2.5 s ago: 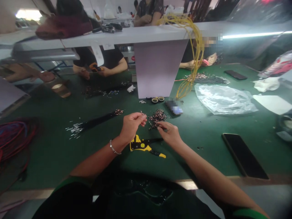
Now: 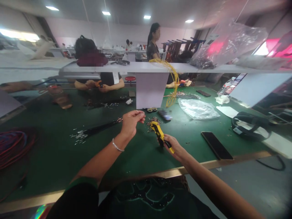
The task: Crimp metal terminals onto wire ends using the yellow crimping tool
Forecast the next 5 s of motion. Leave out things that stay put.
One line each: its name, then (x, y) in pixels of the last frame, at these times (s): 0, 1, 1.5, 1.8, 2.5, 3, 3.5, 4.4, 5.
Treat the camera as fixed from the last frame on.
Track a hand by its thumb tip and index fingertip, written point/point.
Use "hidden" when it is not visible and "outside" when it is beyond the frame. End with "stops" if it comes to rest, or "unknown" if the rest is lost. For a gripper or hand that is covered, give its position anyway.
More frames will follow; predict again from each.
yellow and black crimping tool: (160, 134) (164, 136) (164, 132) (159, 123) (152, 119) (153, 119) (151, 121) stops
short thin black wire: (141, 114) (146, 117) (149, 120) (147, 119) (144, 117) (146, 118) (144, 119) hidden hidden
left hand: (145, 113)/(144, 113) (150, 118)/(148, 117) (151, 120)/(150, 119) (149, 118)/(148, 117) (145, 116)/(144, 115) (148, 119)/(148, 117) (149, 121)/(150, 120) stops
right hand: (164, 137)/(160, 136) (163, 148)/(158, 138) (163, 143)/(158, 133) (159, 135)/(154, 126) (150, 130)/(147, 122) (150, 130)/(148, 126) (152, 131)/(150, 119) stops

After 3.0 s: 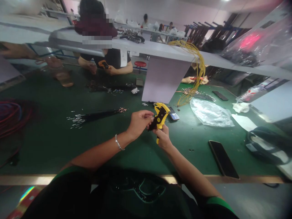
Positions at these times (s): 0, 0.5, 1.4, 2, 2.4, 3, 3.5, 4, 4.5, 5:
yellow and black crimping tool: (160, 120) (156, 121) (151, 123) (153, 121) stops
left hand: (154, 118)/(154, 116) (154, 121)/(156, 120) (153, 117)/(152, 117) (153, 119)/(154, 119) (155, 119)/(153, 121) (152, 122)/(152, 122) (150, 122)/(150, 121) stops
right hand: (153, 130)/(152, 125) (155, 131)/(156, 118) (155, 131)/(156, 119) (156, 131)/(157, 118) (155, 131)/(157, 120) (154, 132)/(154, 126) (152, 131)/(153, 129) (151, 131)/(152, 130) (152, 129)/(154, 131) (151, 129)/(153, 129)

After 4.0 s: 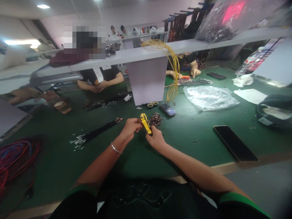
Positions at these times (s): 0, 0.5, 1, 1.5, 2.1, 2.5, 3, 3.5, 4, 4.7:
yellow and black crimping tool: (146, 125) (148, 125) (147, 123) (151, 121) (149, 125) (146, 129) (145, 131) (144, 131) (143, 134) (143, 136)
short thin black wire: hidden (142, 125) (140, 123) (140, 121) (131, 114) (131, 121) (133, 126) (132, 125) (129, 126) (128, 129)
left hand: (143, 127)/(143, 126) (144, 125)/(143, 125) (144, 124)/(143, 123) (142, 121)/(141, 120) (132, 116)/(132, 115) (132, 123)/(132, 122) (135, 126)/(135, 128) (132, 126)/(133, 125) (128, 127)/(130, 126) (128, 130)/(130, 129)
right hand: (148, 134)/(148, 133) (148, 132)/(151, 134) (148, 132)/(149, 132) (149, 131)/(150, 130) (148, 135)/(145, 129) (145, 140)/(141, 133) (144, 143)/(140, 135) (144, 143)/(139, 136) (145, 147)/(137, 141) (144, 149)/(137, 143)

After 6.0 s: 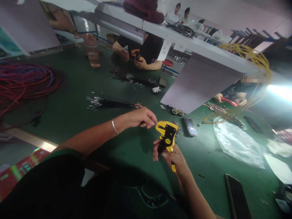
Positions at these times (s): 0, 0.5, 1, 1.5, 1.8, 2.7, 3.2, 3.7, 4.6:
yellow and black crimping tool: (168, 141) (168, 141) (167, 141) (163, 140) (160, 138) (161, 137) (159, 136) (163, 137) (168, 138)
right hand: (163, 155)/(156, 143) (162, 153)/(157, 145) (159, 153)/(159, 148) (155, 152)/(156, 146) (154, 151)/(155, 145) (154, 149)/(155, 143) (155, 149)/(155, 143) (157, 151)/(157, 145) (164, 156)/(159, 145)

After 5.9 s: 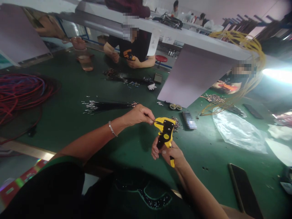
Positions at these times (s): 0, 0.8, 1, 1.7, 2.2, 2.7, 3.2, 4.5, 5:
yellow and black crimping tool: (167, 136) (165, 137) (166, 137) (165, 136) (166, 134) (163, 136) (162, 135) (159, 134) (166, 132)
short thin black wire: (154, 120) (152, 121) (152, 121) (152, 120) (151, 116) (153, 116) (151, 115) (151, 115) (148, 107)
left hand: (153, 123)/(154, 121) (151, 122)/(153, 123) (151, 123)/(153, 122) (151, 122)/(154, 121) (153, 116)/(153, 117) (156, 119)/(155, 117) (154, 118)/(152, 117) (153, 117)/(151, 117) (150, 109)/(148, 109)
right hand: (163, 153)/(158, 145) (160, 152)/(158, 146) (160, 151)/(158, 147) (158, 151)/(158, 146) (160, 148)/(160, 143) (157, 148)/(157, 143) (155, 148)/(155, 141) (153, 147)/(153, 141) (158, 144)/(159, 138)

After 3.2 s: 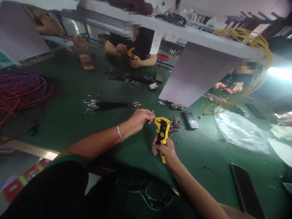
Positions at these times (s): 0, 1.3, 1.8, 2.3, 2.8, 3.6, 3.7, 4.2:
yellow and black crimping tool: (163, 134) (160, 134) (167, 132) (154, 133) (149, 139) (151, 142) stops
short thin black wire: (152, 114) (152, 114) (149, 106) (153, 108) (157, 113) (164, 127) (165, 128) (163, 131)
left hand: (155, 118)/(153, 117) (154, 116)/(152, 116) (151, 108)/(149, 108) (154, 109)/(153, 107) (157, 114)/(158, 114) (161, 129)/(165, 127) (162, 130)/(166, 127) (163, 134)/(161, 135)
right hand: (156, 147)/(156, 141) (154, 146)/(154, 140) (159, 143)/(160, 137) (154, 141)/(157, 137) (151, 143)/(154, 139) (167, 133)/(163, 132) (168, 132)/(162, 132) (166, 134)/(161, 133)

